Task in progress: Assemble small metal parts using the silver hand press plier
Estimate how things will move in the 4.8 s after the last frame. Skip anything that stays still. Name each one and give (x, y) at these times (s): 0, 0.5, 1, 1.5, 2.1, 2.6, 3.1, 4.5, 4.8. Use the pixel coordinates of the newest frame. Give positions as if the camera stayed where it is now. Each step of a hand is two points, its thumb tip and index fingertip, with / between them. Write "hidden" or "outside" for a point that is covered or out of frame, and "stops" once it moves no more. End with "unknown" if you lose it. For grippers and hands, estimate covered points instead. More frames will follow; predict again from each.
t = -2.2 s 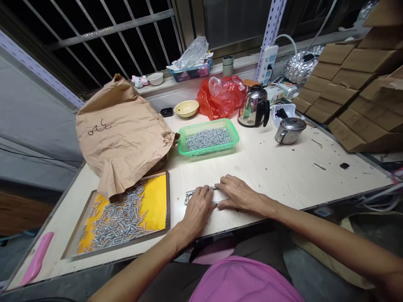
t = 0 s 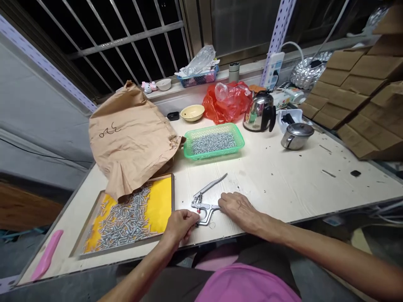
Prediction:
silver hand press plier: (208, 205) (209, 203) (209, 204) (210, 204) (210, 204) (230, 182) (222, 202) (210, 208) (210, 207)
left hand: (202, 213)/(197, 221) (203, 212)/(195, 221) (201, 215)/(193, 220) (198, 217)/(194, 223) (193, 217)/(189, 223) unknown
right hand: (224, 207)/(222, 210) (225, 207)/(222, 209) (227, 208)/(223, 211) (230, 211)/(224, 213) (226, 211)/(223, 210) (231, 204)/(226, 201) (228, 210)/(227, 208) (224, 218)/(213, 184) (224, 215)/(217, 190)

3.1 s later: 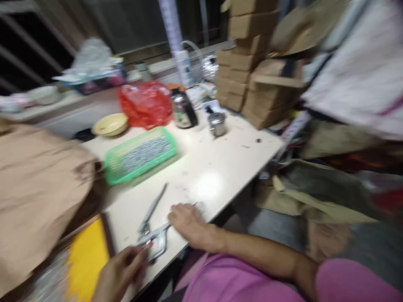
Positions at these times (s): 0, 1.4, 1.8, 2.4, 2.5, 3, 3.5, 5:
silver hand press plier: (156, 230) (148, 243) (149, 242) (158, 229) (159, 227) (152, 229) (150, 231) (134, 262)
left hand: (156, 244)/(150, 254) (149, 258)/(145, 271) (150, 257)/(143, 274) (165, 237)/(159, 215) (164, 237)/(159, 214) (168, 223)/(167, 222) (169, 218)/(166, 219) (48, 296)/(56, 297)
right hand: (175, 228)/(173, 227) (174, 239)/(152, 209) (172, 236)/(159, 212) (176, 234)/(163, 214) (180, 232)/(166, 211) (171, 222)/(173, 216) (170, 217)/(172, 213) (101, 208)/(101, 211)

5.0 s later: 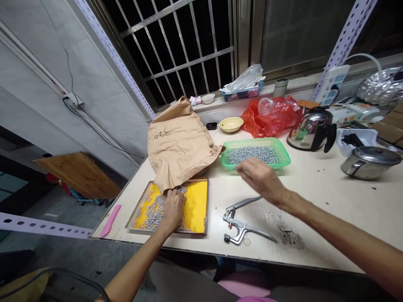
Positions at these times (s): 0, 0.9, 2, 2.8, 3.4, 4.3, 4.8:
small metal pin: hidden (201, 202) (232, 224) (233, 228) (235, 232) (237, 237) (237, 237)
left hand: (184, 197)/(185, 201) (203, 205)/(202, 204) (235, 221)/(230, 227) (237, 229)/(230, 231) (242, 236)/(232, 234) (244, 241)/(235, 244) (246, 240)/(234, 243)
right hand: (241, 171)/(236, 172) (203, 200)/(202, 202) (268, 232)/(266, 233) (267, 229)/(268, 234) (268, 227)/(267, 231) (270, 232)/(268, 230) (258, 235)/(245, 197)

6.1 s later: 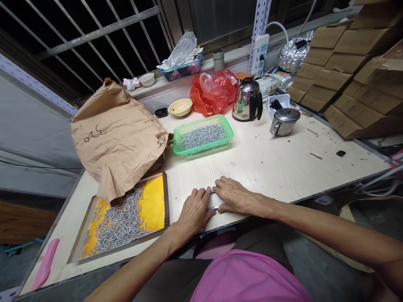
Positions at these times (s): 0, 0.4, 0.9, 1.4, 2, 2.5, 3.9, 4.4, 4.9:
silver hand press plier: (210, 201) (208, 204) (201, 208) (199, 211) (201, 216) (202, 215) (201, 214) (199, 214) (204, 208)
left hand: (212, 211)/(211, 191) (215, 206)/(213, 204) (216, 224)/(221, 213) (195, 223)/(200, 212) (159, 208)/(165, 202) (163, 206)/(164, 211) (192, 227)/(187, 231) (192, 226)/(187, 230) (200, 220)/(203, 206)
right hand: (221, 210)/(216, 194) (217, 205)/(220, 205) (217, 193)/(219, 193) (214, 185)/(212, 189) (216, 184)/(212, 189) (216, 185)/(212, 188) (218, 186)/(215, 189) (220, 222)/(212, 187) (216, 220)/(212, 196)

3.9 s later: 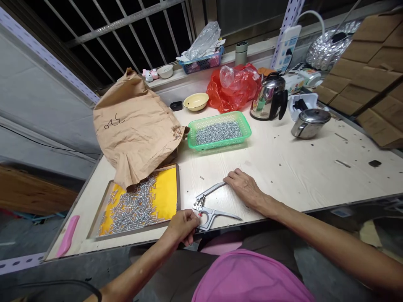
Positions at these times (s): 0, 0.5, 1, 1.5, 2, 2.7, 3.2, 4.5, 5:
silver hand press plier: (212, 208) (210, 208) (215, 203) (219, 201) (209, 201) (207, 206) (206, 201) (208, 207) (209, 208)
left hand: (204, 220)/(198, 223) (203, 219)/(198, 222) (212, 214)/(215, 201) (216, 207)/(219, 204) (218, 214)/(226, 205) (192, 209)/(192, 211) (189, 194)/(190, 204) (151, 187)/(155, 185) (153, 196)/(152, 199)
right hand: (232, 182)/(228, 185) (232, 219)/(226, 183) (227, 216)/(226, 192) (223, 211)/(227, 203) (229, 206)/(228, 193) (234, 183)/(231, 186) (230, 174)/(230, 179) (200, 125)/(199, 116) (222, 211)/(221, 216)

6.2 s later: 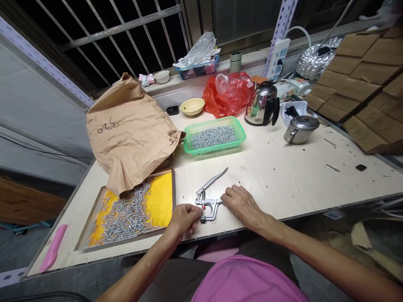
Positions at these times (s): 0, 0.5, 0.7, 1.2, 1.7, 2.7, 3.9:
silver hand press plier: (211, 200) (211, 201) (211, 203) (212, 205) (212, 204) (218, 199) (209, 210)
left hand: (204, 209)/(201, 215) (209, 214)/(200, 221) (211, 218)/(202, 224) (212, 219)/(202, 227) (207, 213)/(203, 219) (224, 201)/(222, 200) (223, 257)/(228, 246)
right hand: (226, 200)/(226, 204) (223, 205)/(223, 197) (225, 208)/(220, 192) (230, 212)/(216, 180) (228, 206)/(226, 193) (229, 199)/(231, 200) (200, 226)/(201, 227)

